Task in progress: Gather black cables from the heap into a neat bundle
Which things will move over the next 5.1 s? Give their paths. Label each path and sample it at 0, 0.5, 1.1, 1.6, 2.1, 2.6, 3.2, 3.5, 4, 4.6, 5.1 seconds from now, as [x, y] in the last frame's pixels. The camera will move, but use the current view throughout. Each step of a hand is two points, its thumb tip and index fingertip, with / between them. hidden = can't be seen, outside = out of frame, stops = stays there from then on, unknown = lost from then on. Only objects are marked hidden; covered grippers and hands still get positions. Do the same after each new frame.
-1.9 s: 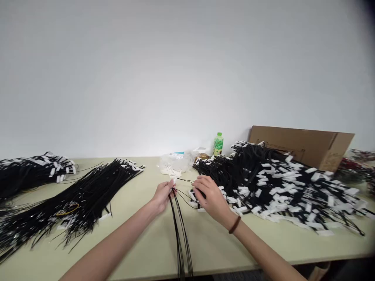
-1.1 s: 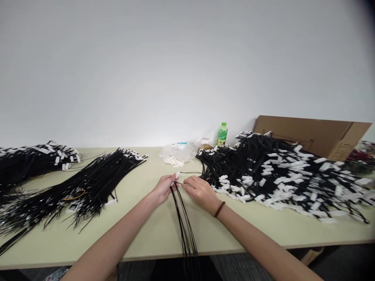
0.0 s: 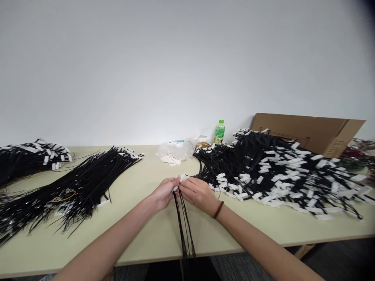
right hand: [182, 191]/[180, 191] [195, 172]/[192, 171] [207, 166]/[203, 164] [193, 178]/[193, 180] [193, 179]/[192, 181] [190, 182]/[186, 185] [190, 183]/[188, 186] [190, 182]/[189, 186] [190, 181]/[188, 185] [191, 181]/[188, 185] [188, 181]/[184, 177]

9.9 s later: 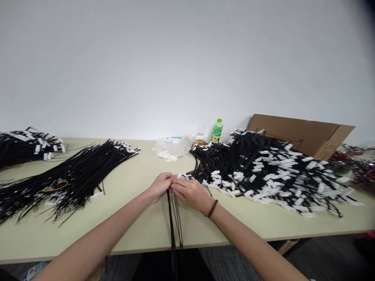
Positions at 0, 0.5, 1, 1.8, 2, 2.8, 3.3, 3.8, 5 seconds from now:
right hand: [174, 190]/[172, 189] [174, 190]/[171, 189] [175, 191]/[172, 190] [175, 191]/[172, 191] [174, 191]/[172, 190] [175, 191]/[173, 191] [185, 181]/[178, 178] [225, 155]/[223, 156] unknown

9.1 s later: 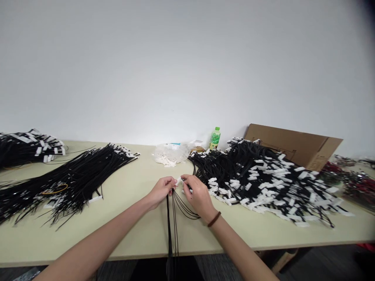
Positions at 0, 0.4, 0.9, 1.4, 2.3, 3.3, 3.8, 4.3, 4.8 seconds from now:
left hand: [179, 179]/[177, 188] [179, 179]/[177, 188] [179, 181]/[177, 189] [180, 181]/[178, 190] [180, 182]/[178, 189] [179, 185]/[176, 191] [181, 184]/[175, 192] stops

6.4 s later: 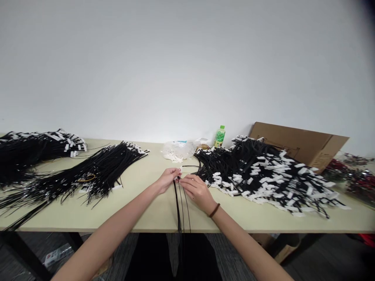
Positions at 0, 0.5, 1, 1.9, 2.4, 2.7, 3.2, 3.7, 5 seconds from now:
left hand: [183, 169]/[181, 176] [184, 171]/[181, 177] [183, 170]/[181, 176] [184, 171]/[182, 177] [185, 172]/[183, 178] [186, 173]/[183, 179] [188, 175]/[185, 181] [187, 175]/[184, 182] [188, 178]/[185, 183]
right hand: [184, 187]/[178, 185] [227, 152]/[225, 150] [194, 176]/[192, 174] [195, 176]/[194, 176] [196, 176]/[194, 177] [197, 175]/[195, 177] [194, 176]/[194, 178] stops

